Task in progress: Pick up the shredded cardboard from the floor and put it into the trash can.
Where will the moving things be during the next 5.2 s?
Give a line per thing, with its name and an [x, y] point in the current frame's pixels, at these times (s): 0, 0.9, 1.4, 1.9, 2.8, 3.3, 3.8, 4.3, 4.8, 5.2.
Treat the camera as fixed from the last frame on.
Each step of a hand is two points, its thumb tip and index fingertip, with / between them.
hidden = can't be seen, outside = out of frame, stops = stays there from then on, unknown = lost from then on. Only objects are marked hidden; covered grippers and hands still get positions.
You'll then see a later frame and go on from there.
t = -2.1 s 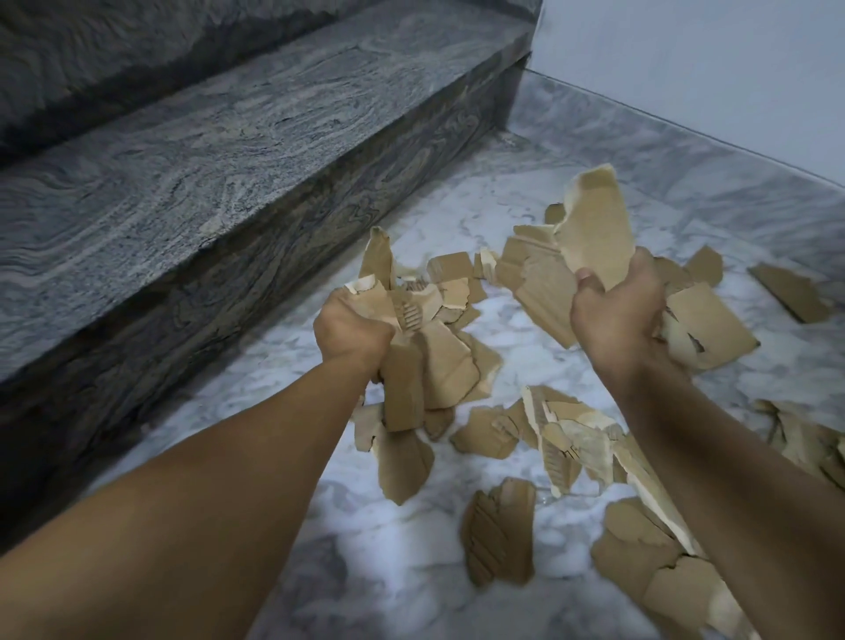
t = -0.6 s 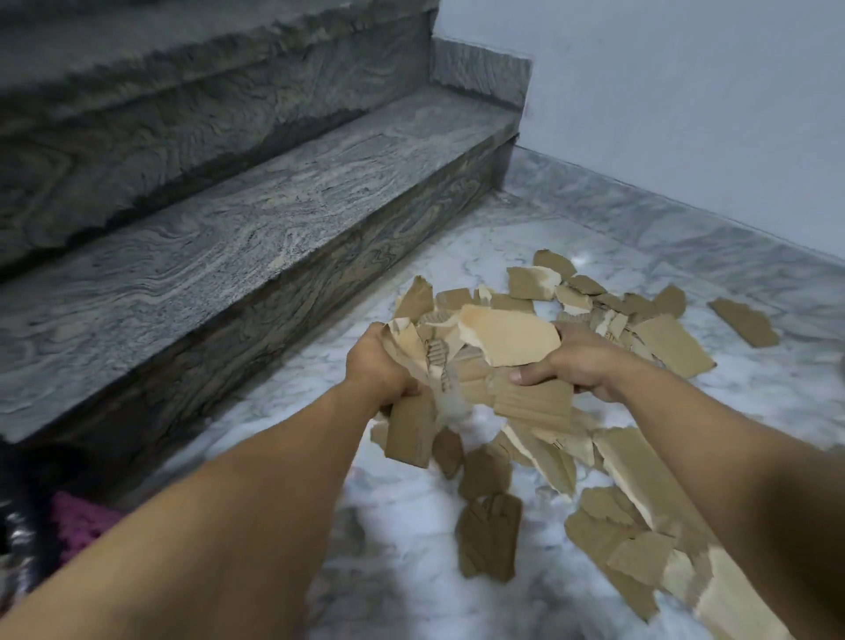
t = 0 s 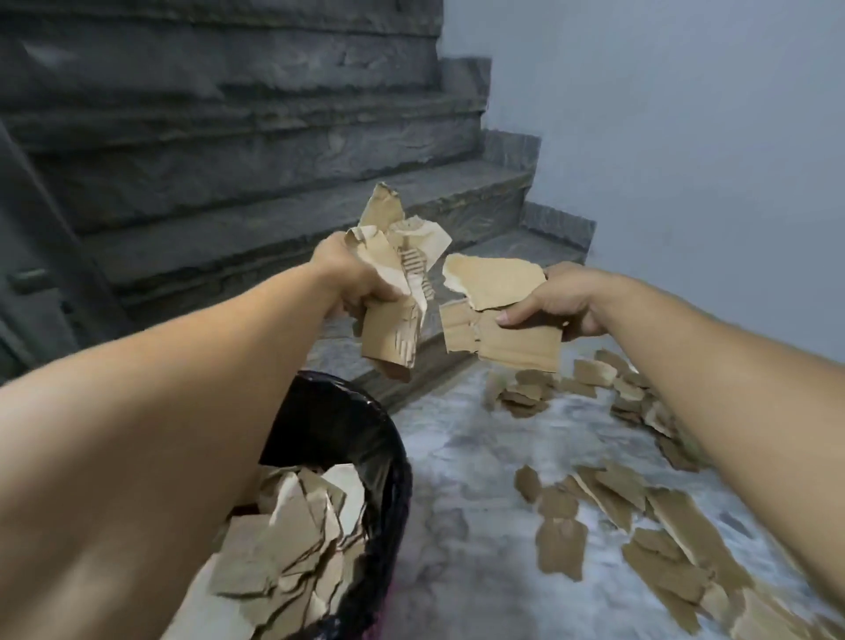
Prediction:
pink trash can with black liner: [291, 515] [287, 529] [362, 445] [425, 405] [412, 399] stops
bunch of crumpled cardboard scraps: [393, 277] [399, 386] [399, 386] [399, 386] [399, 386] hidden hidden hidden hidden hidden
bunch of flat cardboard pieces: [502, 310] [278, 549] [278, 549] [278, 549] hidden hidden hidden hidden hidden hidden
bunch of small corrugated cardboard scraps: [610, 491] [610, 491] [610, 491] [610, 491] [610, 491] [610, 491] [612, 489] [620, 503] [596, 459] [581, 462]
stack of large cardboard pieces: [680, 548] [680, 548] [680, 548] [680, 548] [680, 548] [680, 548] [685, 509] [657, 561] [653, 534] [724, 473]
left hand: [404, 300]/[383, 265] [107, 483]/[89, 464] [216, 431]/[218, 412] [378, 390]/[336, 365] [611, 404]/[597, 393] [580, 498]/[541, 460] [623, 478]/[587, 450] [615, 486]/[598, 462] [578, 448]/[594, 454] [577, 461]/[579, 456]
right hand: [495, 328]/[501, 305] [353, 464]/[381, 443] [461, 424]/[462, 416] [521, 402]/[521, 390] [730, 443]/[737, 458] [704, 532]/[724, 535] [703, 521]/[716, 520] [674, 574]/[677, 545] [661, 548]/[675, 523] [724, 476]/[728, 478]

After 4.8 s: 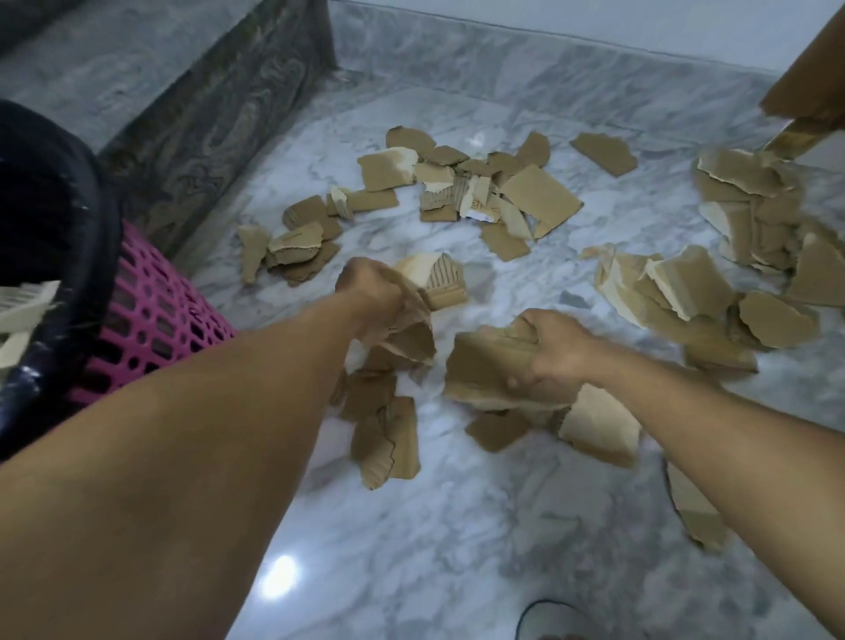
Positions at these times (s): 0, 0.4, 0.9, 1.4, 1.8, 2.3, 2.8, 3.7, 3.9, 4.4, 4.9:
bunch of small corrugated cardboard scraps: [412, 303] [389, 321] [396, 364] [417, 362] [427, 355] [407, 260] outside hidden hidden hidden hidden
stack of large cardboard pieces: [495, 369] [558, 260] [549, 395] [531, 405] [552, 353] [583, 248] hidden outside stops
left hand: [382, 302]/[405, 299] [380, 325]/[381, 317] [411, 399]/[352, 338] [411, 386]/[379, 361] [424, 384]/[413, 352] [419, 290]/[395, 233] unknown
right hand: [505, 388]/[517, 345] [561, 268]/[567, 263] [552, 396]/[604, 364] [522, 416]/[560, 385] [541, 355]/[569, 319] [569, 269]/[601, 214] unknown

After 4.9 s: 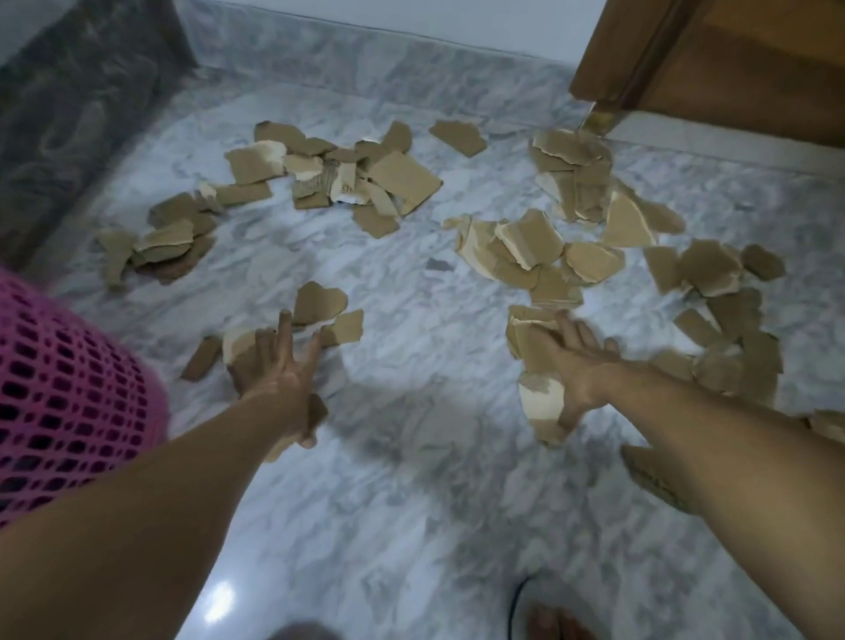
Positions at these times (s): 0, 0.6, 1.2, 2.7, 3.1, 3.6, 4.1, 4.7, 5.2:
handful of small brown cardboard scraps: [277, 363] [300, 347] [332, 355] [319, 354] [281, 310] outside outside hidden hidden
handful of tan and white cardboard pieces: [541, 369] [518, 342] [457, 332] [373, 347] [397, 293] [110, 16] outside hidden hidden
left hand: [316, 440]/[320, 326] [331, 387]/[326, 290] [329, 358]/[334, 340] [320, 370]/[305, 346] [289, 316]/[271, 299] outside outside [20, 157]/[11, 138] [311, 355]/[318, 330]
right hand: [555, 436]/[539, 323] [520, 389]/[509, 308] [437, 341]/[452, 309] [350, 352]/[384, 330] [381, 290]/[422, 263] [24, 12]/[168, 5] outside [206, 113]/[221, 110] [365, 230]/[377, 228]

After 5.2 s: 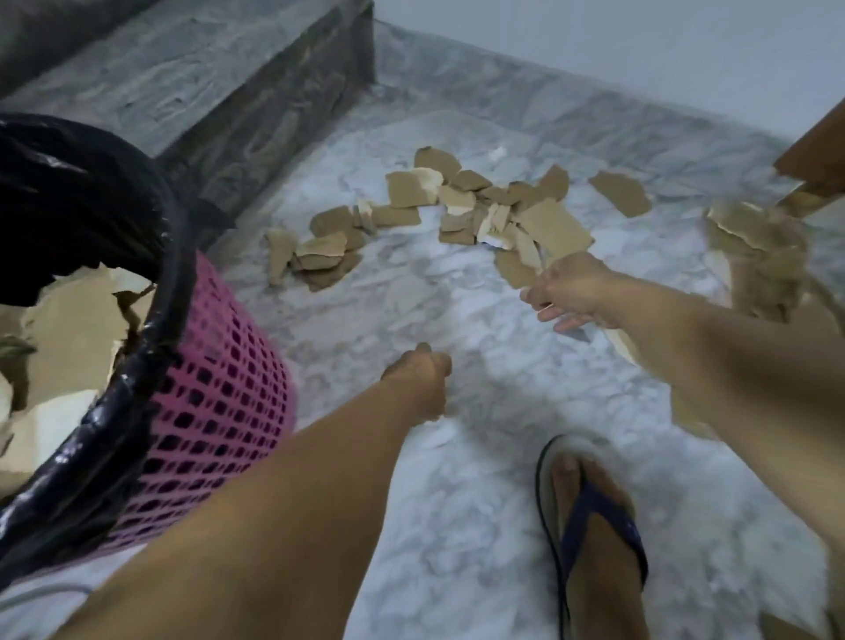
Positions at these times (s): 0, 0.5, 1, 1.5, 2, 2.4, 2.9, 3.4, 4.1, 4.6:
large bunch of mixed cardboard scraps: [499, 222] [499, 222] [499, 222] [439, 231] [424, 241] [426, 253] [450, 217] [333, 107] [69, 353] [69, 353]
left hand: [434, 401]/[443, 375] [419, 339]/[425, 333] [318, 222]/[301, 229] [387, 216]/[320, 211] [402, 250]/[345, 234] [389, 254]/[366, 243] [387, 216]/[363, 205] [146, 101]/[76, 65] outside [32, 137]/outside
right hand: [521, 294]/[534, 295] [515, 262]/[518, 257] [501, 193]/[556, 177] [457, 215]/[495, 198] [443, 238]/[462, 202] [458, 237]/[464, 227] [501, 200]/[496, 188] [406, 63]/[404, 63] outside/[25, 194] [237, 72]/[274, 83]

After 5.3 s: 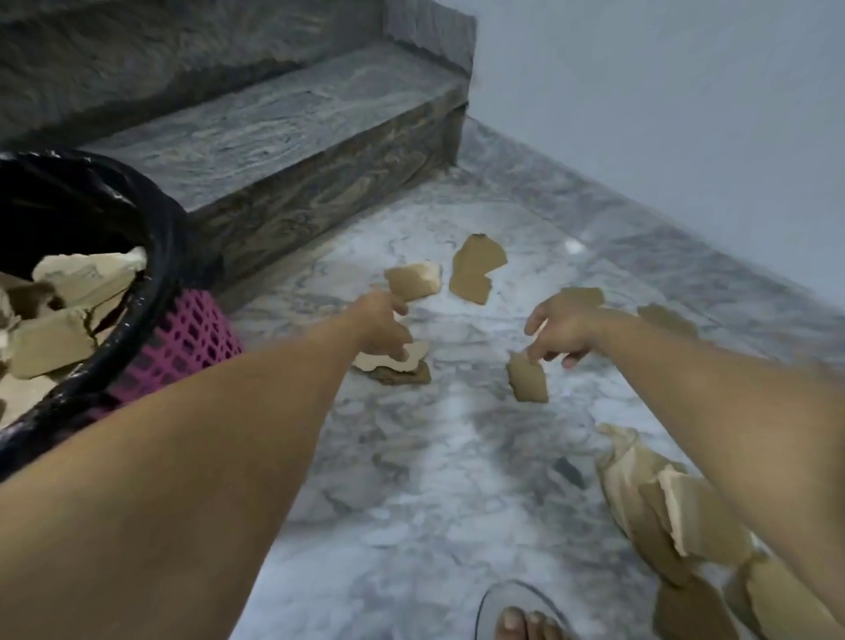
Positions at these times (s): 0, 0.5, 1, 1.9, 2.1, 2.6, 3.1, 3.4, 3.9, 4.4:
pink trash can with black liner: [99, 303] [99, 303] [99, 303] [99, 303] [99, 303] [99, 303] [99, 303] [99, 303] [68, 379] [265, 275]
few pale and brown cardboard scraps: [396, 363] [410, 359] [414, 348] [422, 292] [423, 294] [410, 300] [289, 180] [27, 190] [505, 54] [505, 54]
few flat brown cardboard scraps: [527, 377] [529, 380] [493, 321] [469, 297] [481, 303] [494, 303] [423, 189] [205, 172] [571, 58] [571, 58]
left hand: [412, 355]/[405, 315] [406, 389]/[409, 328] [406, 366]/[403, 337] [422, 297]/[428, 263] [424, 298]/[423, 268] [414, 303]/[405, 283] [290, 177]/[271, 143] outside outside [18, 223]/outside
right hand: [528, 358]/[532, 341] [529, 395]/[526, 355] [495, 326]/[491, 311] [463, 297]/[466, 265] [473, 303]/[473, 273] [488, 297]/[493, 284] [392, 173]/[402, 145] [64, 137]/[147, 91] [145, 285]/[168, 278] [392, 185]/[371, 161]

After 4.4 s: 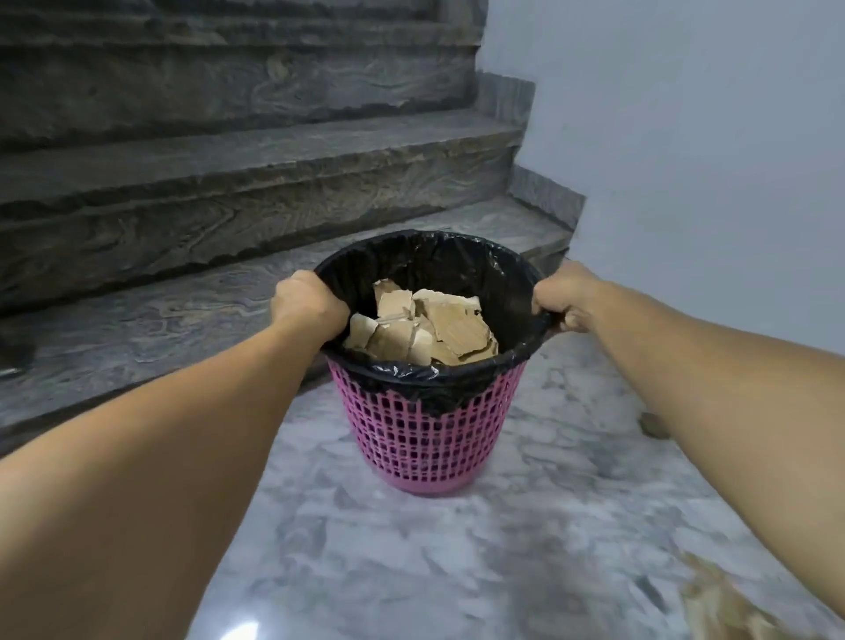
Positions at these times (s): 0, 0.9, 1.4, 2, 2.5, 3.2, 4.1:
pink trash can with black liner: [428, 359] [552, 307] [585, 307] [590, 285] [636, 360] stops
bunch of curled cardboard pieces: [726, 607] [726, 607] [726, 607] [726, 607] [726, 607] outside outside
left hand: [330, 309]/[305, 300] [570, 248]/[517, 231] [588, 240]/[537, 219] [718, 346]/[705, 330] [756, 619]/[749, 565] outside/[835, 620] outside
right hand: [545, 318]/[535, 303] [686, 269]/[686, 260] [722, 280]/[729, 256] outside outside outside outside

